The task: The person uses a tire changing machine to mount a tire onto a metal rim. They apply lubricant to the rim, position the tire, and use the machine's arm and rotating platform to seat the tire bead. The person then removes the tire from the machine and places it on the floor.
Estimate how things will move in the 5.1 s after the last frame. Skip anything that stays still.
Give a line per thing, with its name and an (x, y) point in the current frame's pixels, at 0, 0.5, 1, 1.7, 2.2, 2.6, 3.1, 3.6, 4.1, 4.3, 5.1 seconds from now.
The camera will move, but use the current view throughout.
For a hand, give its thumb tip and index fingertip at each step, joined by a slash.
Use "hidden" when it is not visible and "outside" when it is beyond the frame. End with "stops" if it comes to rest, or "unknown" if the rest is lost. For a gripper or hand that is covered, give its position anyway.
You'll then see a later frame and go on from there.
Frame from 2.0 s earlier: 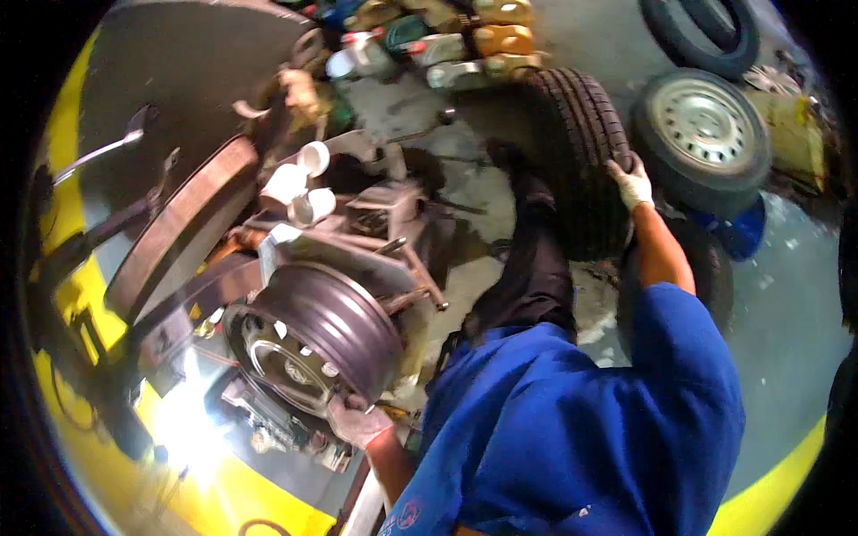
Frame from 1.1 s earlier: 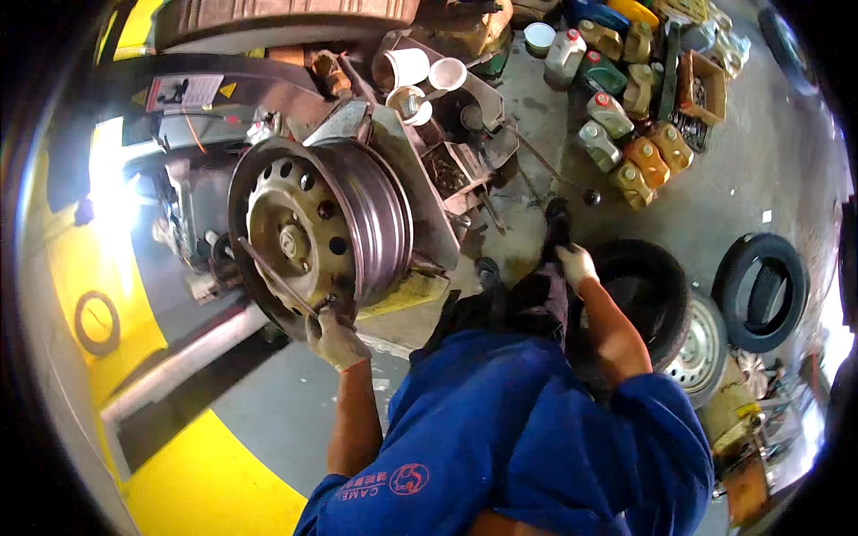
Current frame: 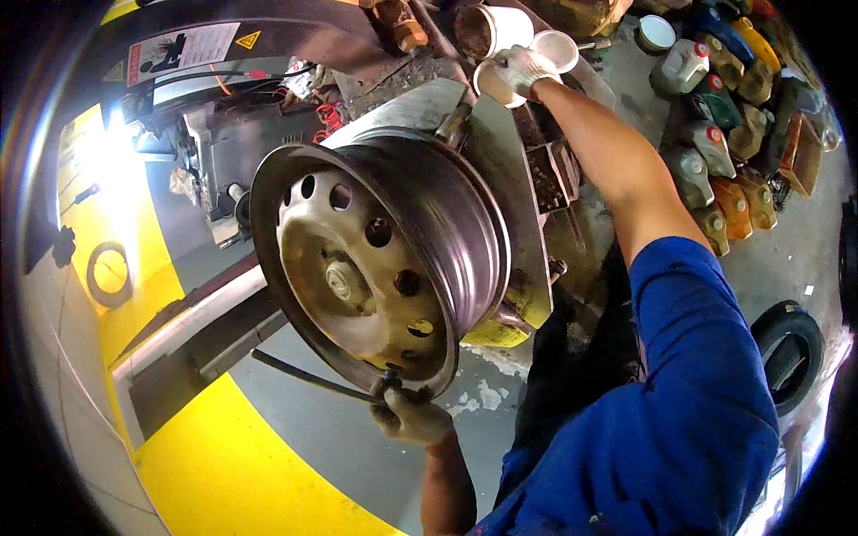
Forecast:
long metal rod tool: (315, 378) (319, 369) (301, 380) (272, 397) (255, 443) (254, 434) (255, 448) (255, 439) (253, 435) (252, 434) (271, 440)
lubricant brush: (516, 70) (507, 76) (602, 156) (347, 517) outside outside (338, 535) (327, 529) (344, 530) (324, 518) outside
small black valve stem: (390, 379) (393, 376) (391, 370) (345, 437) (325, 476) (329, 469) (324, 478) (328, 473) (328, 476) (331, 477) (343, 478)
left hand: (388, 390)/(383, 377) (390, 390)/(386, 379) (396, 379)/(385, 365) (333, 435)/(349, 430) (319, 474)/(330, 469) (327, 470)/(327, 457) (324, 478)/(324, 465) (314, 467)/(333, 463) (306, 464)/(327, 466) (312, 465)/(330, 467) (332, 470)/(343, 469)
right hand: (493, 64)/(499, 57) (497, 71)/(505, 70) (625, 163)/(615, 143) outside outside outside outside outside outside (364, 529)/outside outside

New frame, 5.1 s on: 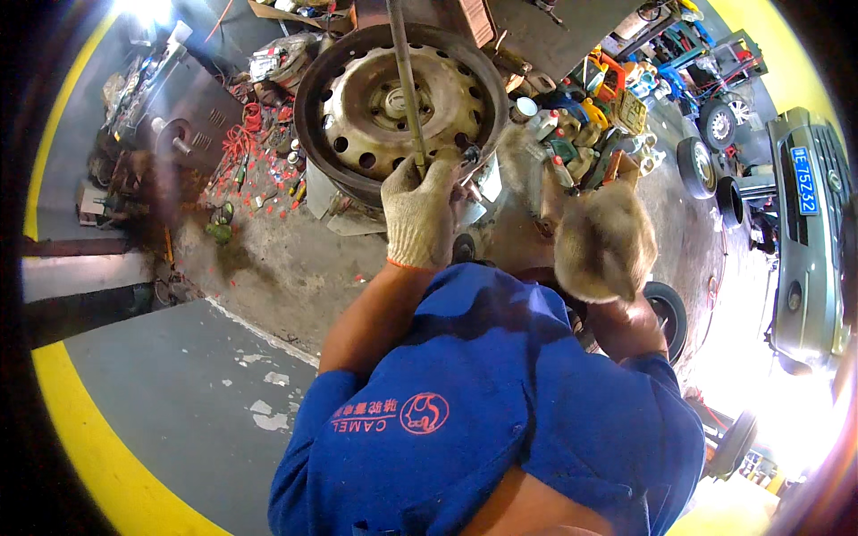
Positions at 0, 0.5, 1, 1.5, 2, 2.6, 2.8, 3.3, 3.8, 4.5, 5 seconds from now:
long metal rod tool: (408, 83) (408, 89) (411, 84) (406, 81) (389, 80) (339, 102) (330, 114) (312, 139) (299, 160) (320, 147) (425, 211)
lubricant brush: (539, 181) (538, 126) (568, 102) (533, 127) (528, 137) (585, 188) (602, 210) (533, 140) (454, 106) hidden hidden
small black valve stem: (471, 155) (472, 158) (479, 159) (483, 150) (476, 140) (419, 151) (386, 166) (336, 174) (338, 189) (369, 196) (341, 160)
left hand: (451, 154)/(453, 166) (452, 158)/(453, 165) (454, 164)/(459, 171) (465, 158)/(468, 169) (466, 159)/(460, 156) (411, 167)/(408, 169) (379, 171)/(379, 171) (334, 180)/(344, 184) (337, 195)/(344, 199) (360, 198)/(358, 198) (372, 271)/(385, 242)
right hand: (560, 214)/(580, 206) (536, 154)/(542, 126) (520, 150)/(547, 126) (499, 176)/(523, 146) (491, 193)/(515, 160) (576, 181)/(584, 174) (606, 203)/(599, 203) (554, 140)/(553, 144) (450, 112)/(450, 114) (550, 191)/(549, 197) (440, 223)/(448, 182)

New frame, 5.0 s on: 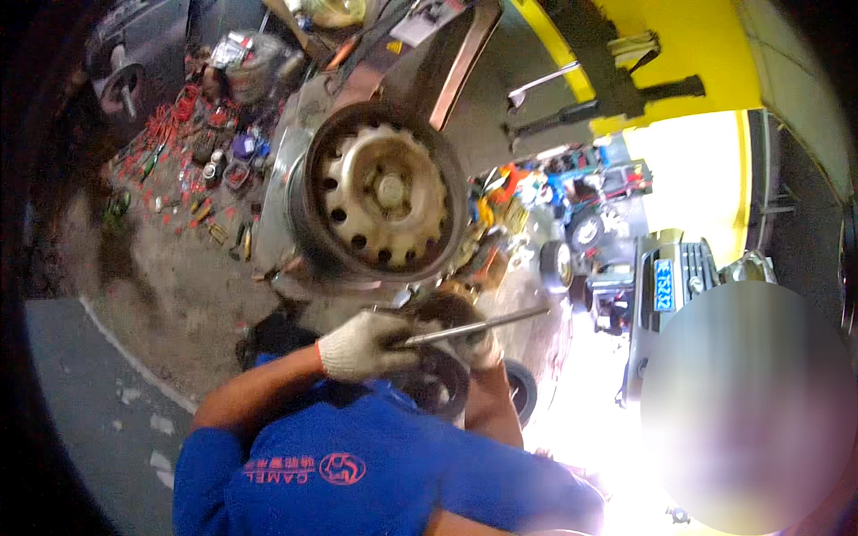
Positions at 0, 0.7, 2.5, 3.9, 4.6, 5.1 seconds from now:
long metal rod tool: (469, 328) (517, 270) (376, 262) (454, 160) (415, 144) (410, 155)
small black valve stem: (351, 241) (336, 178) hidden hidden hidden hidden
left hand: (418, 363)/(419, 340) (329, 187)/(328, 176) (362, 136)/(367, 137) (350, 156)/(342, 160) (352, 153)/(345, 159) (347, 158)/(338, 162)
right hand: (444, 328)/(443, 295) (540, 277)/(512, 268) (367, 262)/(363, 276) (458, 152)/(457, 161) (416, 135)/(413, 138) (407, 142)/(408, 146)

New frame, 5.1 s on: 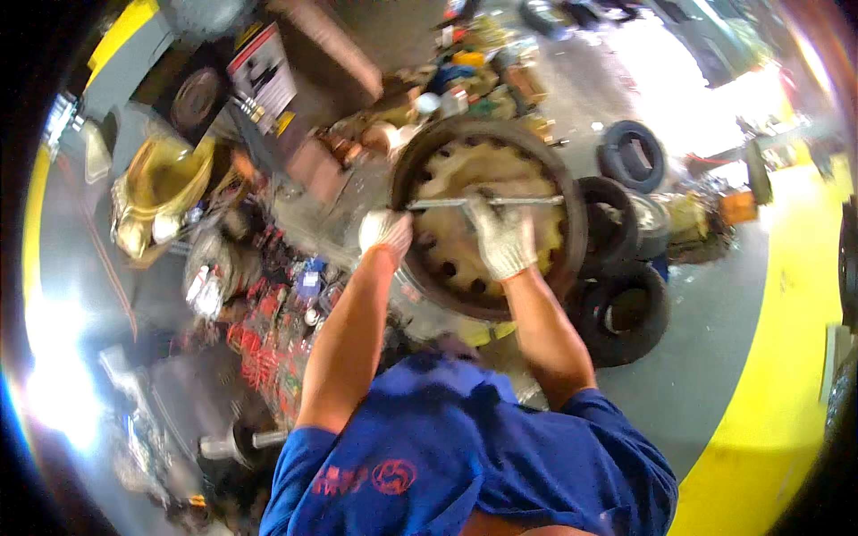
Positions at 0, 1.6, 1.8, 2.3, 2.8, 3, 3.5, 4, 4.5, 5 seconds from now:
long metal rod tool: (485, 202) (478, 179) (475, 179) (474, 172) (473, 169) (471, 167) (454, 165) (466, 164) (462, 171) (457, 167)
left hand: (400, 218)/(399, 227) (397, 222)/(389, 225) (398, 214)/(393, 221) (397, 214)/(393, 219) (397, 213)/(397, 216) (393, 214)/(386, 218) (397, 206)/(393, 210) (392, 209)/(387, 213) (391, 207)/(389, 212) (394, 208)/(392, 201)
right hand: (468, 198)/(468, 194) (462, 182)/(463, 183) (464, 176)/(462, 174) (465, 164)/(467, 176) (456, 165)/(462, 162) (457, 173)/(464, 169) (456, 172)/(467, 160) (445, 172)/(451, 164) (442, 179)/(449, 173) (441, 171)/(451, 167)

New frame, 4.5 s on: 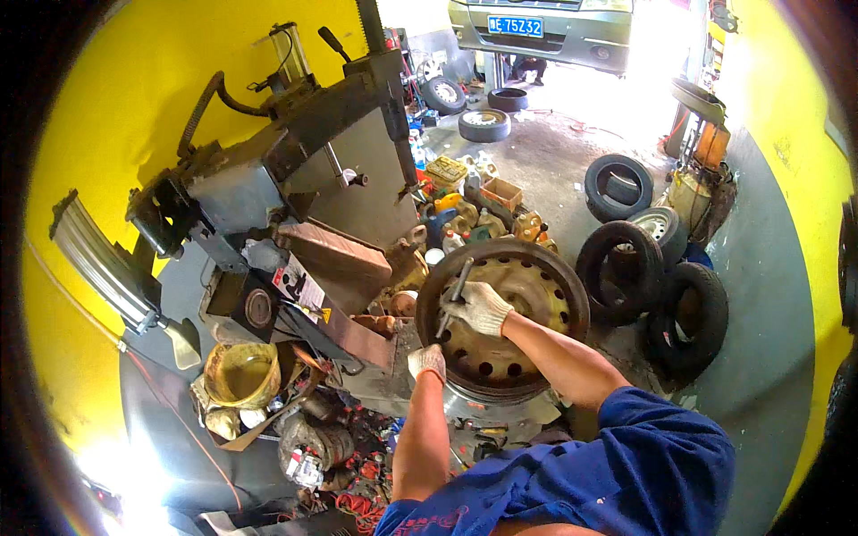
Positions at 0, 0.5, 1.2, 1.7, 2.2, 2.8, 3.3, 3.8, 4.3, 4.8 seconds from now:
left hand: (432, 350)/(434, 355) (433, 349)/(430, 345) (432, 350)/(432, 350) (431, 356)/(429, 354) (442, 351)/(440, 356) (436, 350)/(435, 349) (436, 354)/(437, 359) (432, 353)/(430, 358) (437, 352)/(438, 356) (448, 341)/(449, 343)
right hand: (443, 309)/(447, 303) (439, 304)/(446, 299) (434, 306)/(443, 296) (437, 305)/(436, 299) (450, 309)/(444, 301) (444, 307)/(442, 299) (438, 300)/(442, 292) (432, 296)/(433, 288) (447, 296)/(449, 288) (470, 268)/(474, 267)

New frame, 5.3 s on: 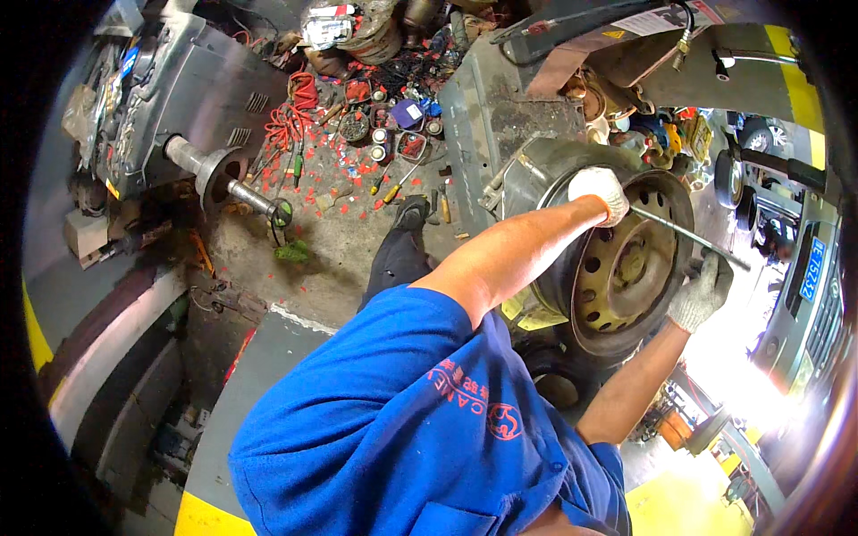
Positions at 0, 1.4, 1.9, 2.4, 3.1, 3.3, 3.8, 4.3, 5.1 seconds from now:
long metal rod tool: (688, 234) (685, 242) (686, 245) (675, 242) (681, 247) (682, 251) (673, 207) (668, 214) (639, 239)
left hand: (611, 204)/(604, 203) (589, 188)/(574, 190) (591, 186)/(574, 183) (583, 180)/(570, 177) (584, 179)/(570, 176) (588, 181)/(572, 175) (578, 178)/(564, 176) (544, 152)/(541, 150) (546, 145)/(541, 147)
right hand: (716, 260)/(711, 256) (701, 240)/(701, 238) (692, 248)/(696, 246) (680, 242)/(685, 247) (685, 247)/(688, 248) (689, 252)/(687, 248) (717, 209)/(709, 203) (698, 204)/(699, 197) (660, 260)/(658, 248)

